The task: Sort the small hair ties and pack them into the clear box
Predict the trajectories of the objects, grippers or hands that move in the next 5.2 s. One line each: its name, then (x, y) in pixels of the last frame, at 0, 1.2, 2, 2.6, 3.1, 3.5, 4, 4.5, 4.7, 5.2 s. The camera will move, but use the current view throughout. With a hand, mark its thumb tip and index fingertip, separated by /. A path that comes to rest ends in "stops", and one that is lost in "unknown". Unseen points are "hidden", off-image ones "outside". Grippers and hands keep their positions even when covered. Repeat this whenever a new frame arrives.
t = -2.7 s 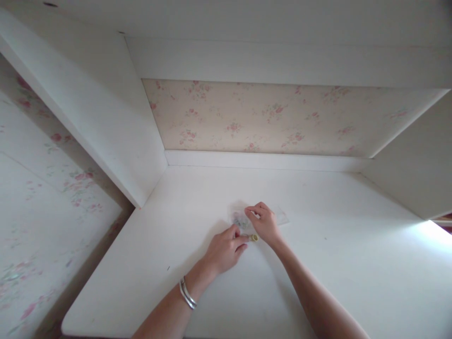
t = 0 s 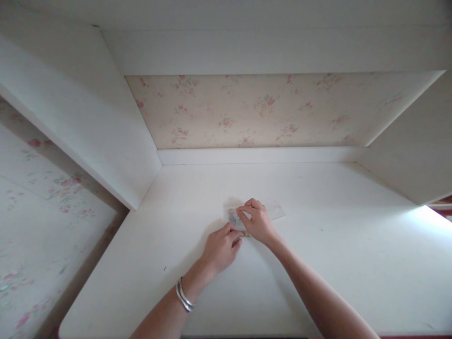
left hand: (240, 239)/(245, 237) (231, 206)/(232, 207) (231, 225)/(234, 227) (230, 226)/(233, 229) (245, 232)/(247, 234) (252, 235)/(254, 238) (249, 218)/(249, 221) (242, 206)/(244, 207) (241, 212)/(243, 213) (248, 239)/(252, 236)
right hand: (239, 212)/(236, 212) (247, 240)/(246, 244) (244, 221)/(241, 221) (247, 209)/(244, 210) (260, 222)/(256, 225) (261, 223)/(256, 224) (257, 235)/(252, 235) (257, 235)/(251, 237) (257, 234)/(252, 236) (251, 216)/(247, 216)

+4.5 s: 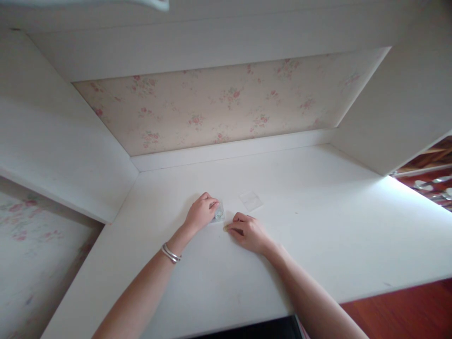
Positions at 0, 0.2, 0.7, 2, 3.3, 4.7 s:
left hand: (217, 203)/(220, 204) (214, 210)/(217, 210) (224, 235)/(228, 231) (224, 230)/(225, 232) (224, 236)/(227, 232) (217, 202)/(219, 205)
right hand: (232, 229)/(227, 232) (231, 229)/(227, 232) (225, 211)/(222, 213) (230, 227)/(227, 230) (228, 217)/(226, 220) (234, 214)/(231, 216)

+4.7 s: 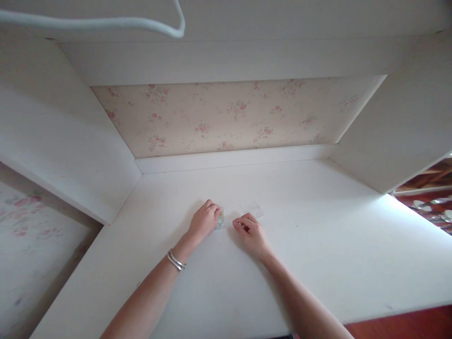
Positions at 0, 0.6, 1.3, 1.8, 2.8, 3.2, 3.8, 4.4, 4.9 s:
clear plastic box: (220, 219) (220, 219) (214, 222) (213, 226) (212, 227) (212, 230) (212, 231) (264, 193) (284, 191)
clear plastic lid: (253, 211) (252, 213) (216, 219) (214, 222) (213, 224) (213, 225) (211, 228) (264, 191) (284, 189)
bunch of small multicolored hair ties: (220, 222) (220, 222) (215, 225) (215, 227) (214, 230) (213, 233) (212, 233) (265, 194) (274, 196)
left hand: (219, 209)/(221, 212) (206, 224)/(206, 218) (214, 236)/(206, 207) (217, 239)/(209, 212) (217, 239)/(210, 216) (215, 241)/(213, 216) (215, 243)/(211, 216) (214, 239)/(211, 218) (212, 236)/(212, 226)
right hand: (236, 223)/(232, 225) (250, 216)/(251, 212) (228, 213)/(226, 211) (228, 219)/(223, 219) (228, 222)/(223, 223) (227, 223)/(224, 212) (213, 234)/(221, 212) (262, 196)/(270, 184) (282, 192)/(289, 183)

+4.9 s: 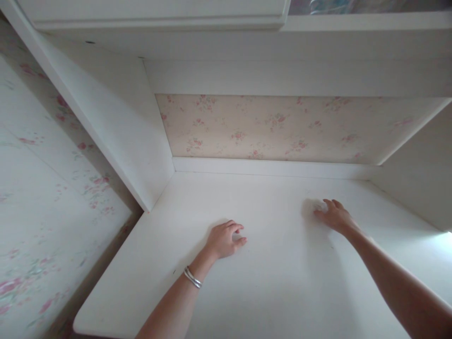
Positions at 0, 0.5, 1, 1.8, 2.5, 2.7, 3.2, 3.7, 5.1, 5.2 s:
clear plastic box: (319, 208) (324, 213) (324, 213) (324, 213) (324, 213) (324, 213) (324, 213) (324, 213) (242, 227) (240, 228)
clear plastic lid: (319, 205) (325, 211) (325, 211) (325, 211) (325, 211) (325, 211) (325, 211) (325, 211) (244, 222) (241, 224)
bunch of small multicolored hair ties: (312, 211) (325, 214) (325, 214) (325, 214) (325, 214) (325, 214) (325, 214) (325, 214) (243, 229) (241, 230)
left hand: (246, 240)/(244, 230) (242, 239)/(244, 230) (239, 241)/(244, 235) (238, 241)/(243, 236) (238, 242)/(242, 237) (237, 241)/(242, 237) (238, 241)/(242, 237) (244, 240)/(244, 234) (248, 244)/(235, 211) (244, 242)/(234, 213)
right hand: (316, 209)/(323, 200) (245, 229)/(241, 230) (241, 237)/(236, 242) (241, 238)/(235, 241) (240, 239)/(236, 244) (241, 240)/(236, 243) (241, 240)/(235, 243) (297, 215)/(298, 210) (247, 232)/(251, 213) (243, 235)/(244, 217)

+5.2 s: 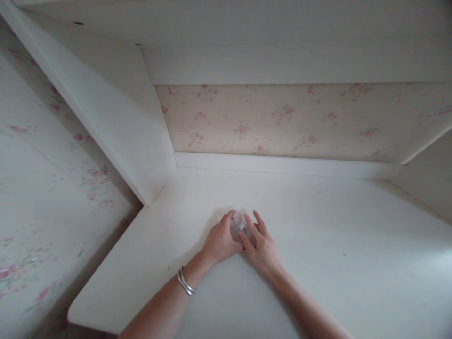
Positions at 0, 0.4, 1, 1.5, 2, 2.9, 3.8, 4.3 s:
clear plastic box: (239, 227) (239, 228) (219, 202) (201, 188) (197, 184) (243, 223) (251, 241) (259, 230)
clear plastic lid: (240, 223) (242, 226) (257, 218) (269, 213) (268, 212) (247, 220) (254, 238) (259, 227)
bunch of small multicolored hair ties: (239, 229) (238, 231) (213, 203) (197, 190) stops
left hand: (244, 242)/(234, 211) (245, 242)/(235, 214) (222, 209)/(211, 192) (195, 193)/(196, 176) (193, 191)/(191, 172) (252, 242)/(235, 211) (242, 226)/(248, 224) (249, 230)/(252, 227)

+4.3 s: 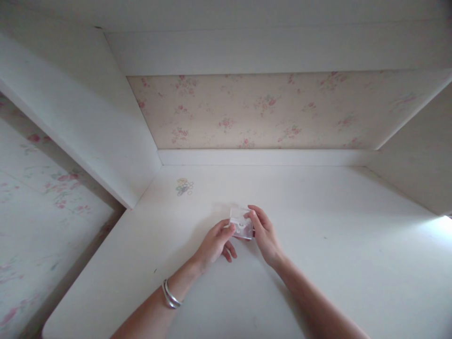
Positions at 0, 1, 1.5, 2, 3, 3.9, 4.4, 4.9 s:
clear plastic box: (242, 224) (307, 196) (319, 208) (320, 219) (318, 214) stops
clear plastic lid: (242, 221) (307, 194) (319, 205) (320, 216) (319, 212) stops
bunch of small multicolored hair ties: (184, 187) (184, 187) (184, 187) (184, 187) (188, 187) (243, 212) (245, 219) (242, 214)
left hand: (233, 224)/(238, 221) (227, 219)/(234, 220) (231, 223)/(237, 225) (237, 231)/(239, 228) (189, 183)/(184, 180) (247, 217)/(246, 207) (226, 216)/(227, 212) (239, 216)/(242, 216)
right hand: (253, 212)/(248, 207) (311, 197)/(313, 190) (326, 206)/(328, 199) (329, 212)/(331, 209) (262, 240)/(256, 242) (264, 234)/(258, 235) (263, 231)/(257, 229) (249, 217)/(244, 216)

